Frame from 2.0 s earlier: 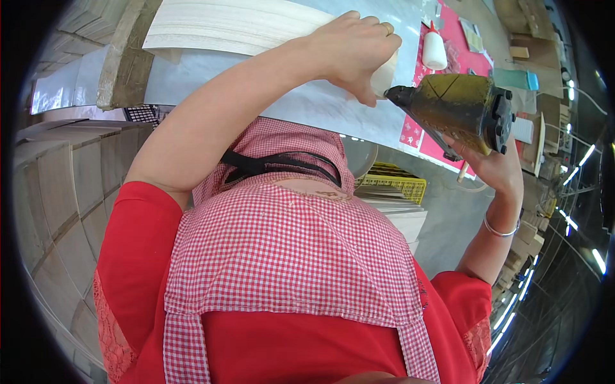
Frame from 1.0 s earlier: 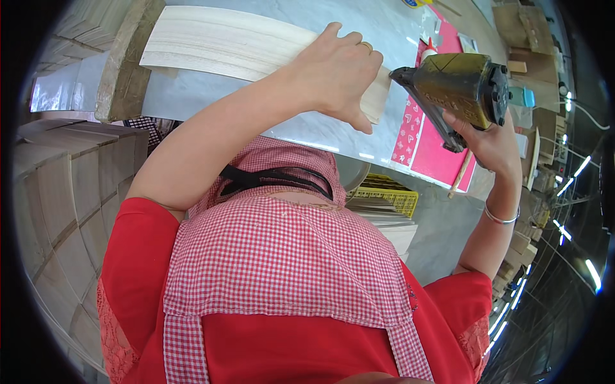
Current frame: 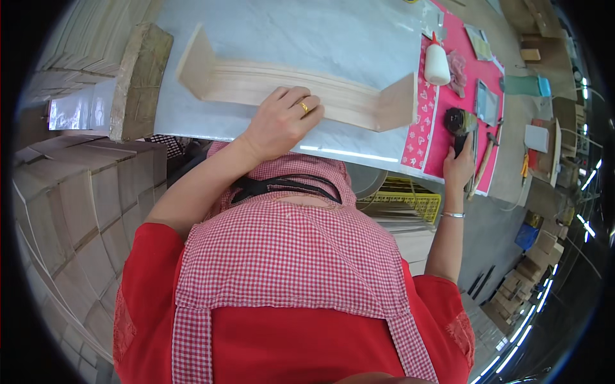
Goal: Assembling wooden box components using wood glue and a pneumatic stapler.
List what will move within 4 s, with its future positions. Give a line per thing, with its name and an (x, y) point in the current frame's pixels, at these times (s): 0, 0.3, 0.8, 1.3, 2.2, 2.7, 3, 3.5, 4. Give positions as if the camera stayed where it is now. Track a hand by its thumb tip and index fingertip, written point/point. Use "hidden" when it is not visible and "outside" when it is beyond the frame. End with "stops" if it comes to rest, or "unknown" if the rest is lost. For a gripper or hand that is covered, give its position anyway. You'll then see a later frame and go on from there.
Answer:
white glue bottle with red nozzle: (436, 63) (436, 63) (466, 76) (241, 103) (230, 64) (366, 30) (463, 150) (437, 160) (445, 115)
wooden box frame with two end pieces: (293, 88) (294, 93) (285, 97) (261, 88) stops
left hand: (311, 123)/(318, 112) (318, 116)/(322, 79) (327, 118)/(325, 76) (335, 115)/(333, 84) (339, 117)/(334, 76) (322, 119)/(325, 77) (285, 108)/(291, 66) stops
right hand: (452, 149)/(469, 135) (442, 89)/(464, 82) (479, 81)/(481, 81) (269, 113)/(303, 52) (258, 73)/(280, 22) (392, 50)/(418, 29) (484, 168)/(496, 132) (441, 171)/(461, 138) (438, 122)/(469, 103)

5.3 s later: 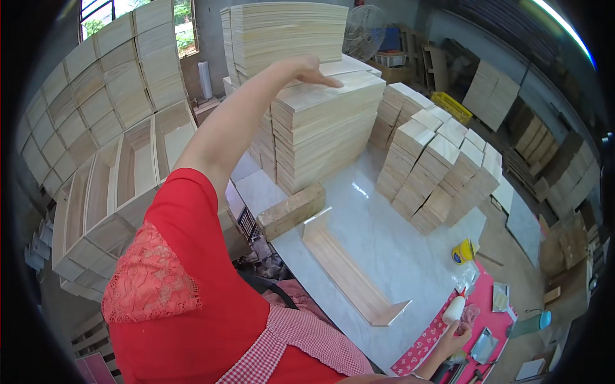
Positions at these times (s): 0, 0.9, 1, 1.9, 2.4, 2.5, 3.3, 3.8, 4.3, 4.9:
long thin wooden plank: (322, 88) (345, 75) (347, 76) (281, 110) (240, 280) (219, 300) (202, 356) (215, 299) (307, 281) (392, 278)
left hand: (337, 90)/(312, 74) (331, 95)/(323, 90) (328, 95)/(323, 93) (303, 118)/(301, 113) (217, 305)/(215, 296) (199, 318)/(198, 317) (206, 344)/(205, 341) (180, 295)/(180, 295) (260, 265)/(269, 260) (355, 251)/(364, 248)
right hand: (457, 322)/(462, 326) (444, 335)/(449, 336) (442, 337)/(447, 338) (445, 343)/(449, 342) (446, 339)/(452, 336) (443, 336)/(450, 332) (432, 333)/(438, 328) (430, 338)/(436, 335) (423, 327)/(430, 318) (422, 330)/(436, 318)

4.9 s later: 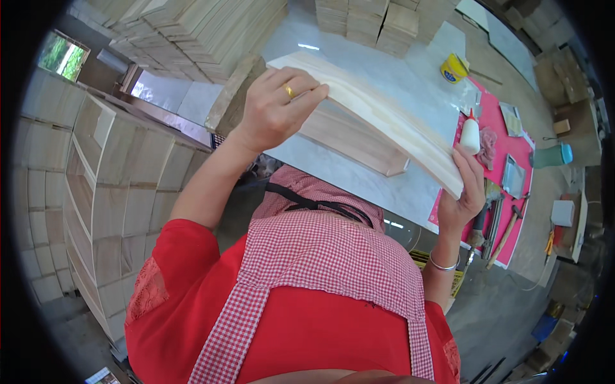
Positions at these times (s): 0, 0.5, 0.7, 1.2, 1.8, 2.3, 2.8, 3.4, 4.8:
wooden box frame with two end pieces: (341, 134) (341, 134) (341, 134) (341, 134) (390, 152) (395, 154) (394, 155) (396, 156) hidden
long thin wooden plank: (380, 113) (335, 99) (341, 95) (375, 118) (349, 113) (354, 118) (351, 119) (351, 119) (356, 120)
left hand: (317, 98)/(324, 89) (399, 169)/(423, 109) (404, 172)/(436, 119) (427, 172)/(448, 120) (388, 168)/(412, 122) (395, 172)/(415, 127) (394, 173)/(415, 130) (392, 173)/(414, 130) (388, 165)/(411, 128)
right hand: (445, 170)/(457, 151) (426, 149)/(430, 130) (426, 138)/(434, 120) (423, 141)/(447, 119) (384, 175)/(415, 135) (389, 174)/(414, 134) (388, 174)/(414, 135) (389, 173)/(415, 138) (372, 197)/(412, 156)

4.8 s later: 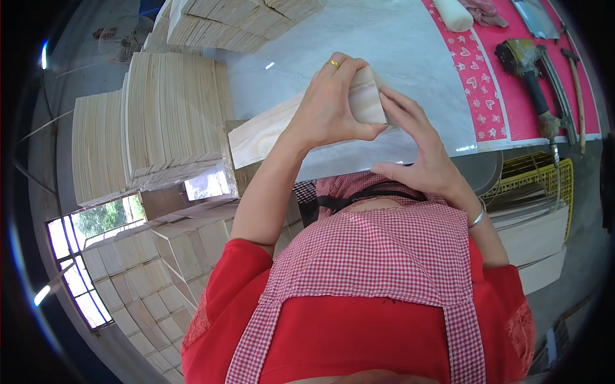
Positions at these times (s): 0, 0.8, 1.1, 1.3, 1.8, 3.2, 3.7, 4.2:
pneumatic stapler: (527, 73) (527, 73) (527, 73) (527, 73) (529, 64) (464, 76) (433, 32) (420, 21)
wooden box frame with two end pieces: hidden hidden hidden hidden (311, 148) (301, 146) stops
left hand: (376, 123)/(365, 67) (377, 124)/(366, 66) (378, 122)/(368, 66) (380, 121)/(367, 65) (386, 115)/(370, 60) (394, 117)/(373, 72) stops
right hand: (378, 169)/(383, 98) (391, 130)/(389, 112) (392, 129)/(390, 112) (399, 130)/(399, 107) (532, 96)/(547, 79) (475, 112)/(460, 74) (446, 75)/(438, 37) (432, 55)/(422, 25)

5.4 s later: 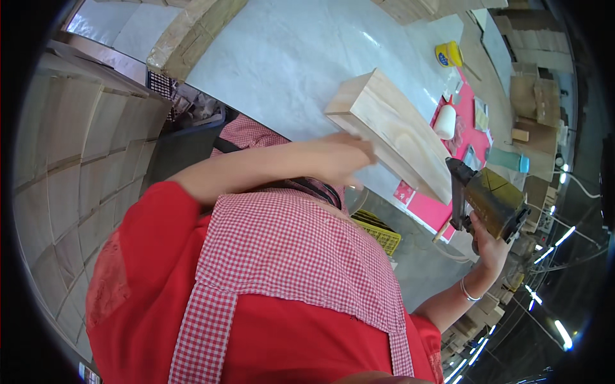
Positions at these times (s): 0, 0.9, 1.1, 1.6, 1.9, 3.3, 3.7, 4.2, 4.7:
pneumatic stapler: (485, 200) (473, 134) (471, 128) (470, 128) (471, 126) (460, 138) (455, 142) (491, 149) (449, 182)
wooden box frame with two end pieces: (380, 144) (372, 135) (373, 136) (374, 135) (377, 136) (381, 139) (378, 142) (385, 142) (347, 108)
long thin wooden plank: (404, 130) (408, 137) (406, 137) (400, 136) (406, 139) (400, 104) (400, 102) (414, 120) (371, 71)
left hand: (356, 182)/(372, 161) (378, 83)/(373, 89) (379, 83)/(373, 88) (354, 124)/(377, 79) (352, 126)/(381, 78) (359, 116)/(371, 78) (355, 112)/(366, 73) (349, 103)/(359, 65) (291, 37)/(278, 39)
right hand: (472, 216)/(485, 201) (454, 160)/(463, 131) (451, 153)/(459, 124) (452, 153)/(458, 126) (451, 148)/(457, 124) (445, 166)/(454, 143) (441, 173)/(451, 147) (475, 162)/(487, 151) (443, 196)/(459, 188)

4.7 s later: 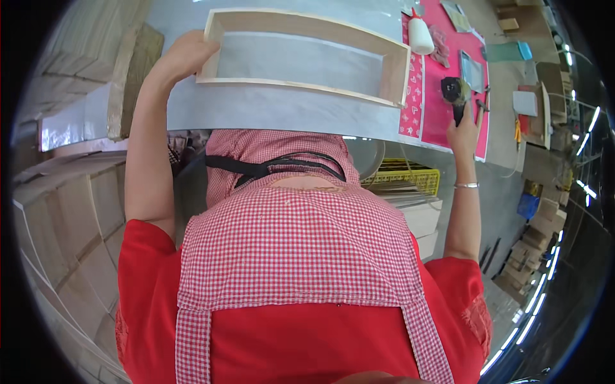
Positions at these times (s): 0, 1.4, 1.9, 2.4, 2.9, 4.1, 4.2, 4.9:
white glue bottle with red nozzle: (420, 35) (350, 52) (280, 69) (282, 42) (287, 14) (440, 76) (443, 80) (451, 110)
left hand: (214, 43)/(208, 50) (305, 108)/(314, 90) (303, 121)/(312, 105) (304, 117)/(315, 100) (304, 113)/(310, 98) (298, 116)/(303, 96) stops
right hand: (456, 114)/(468, 100) (359, 55)/(377, 35) (281, 88)/(298, 35) (280, 57)/(298, 14) (285, 24)/outside (436, 80)/(460, 69) (439, 83)/(463, 73) (447, 114)/(471, 103)

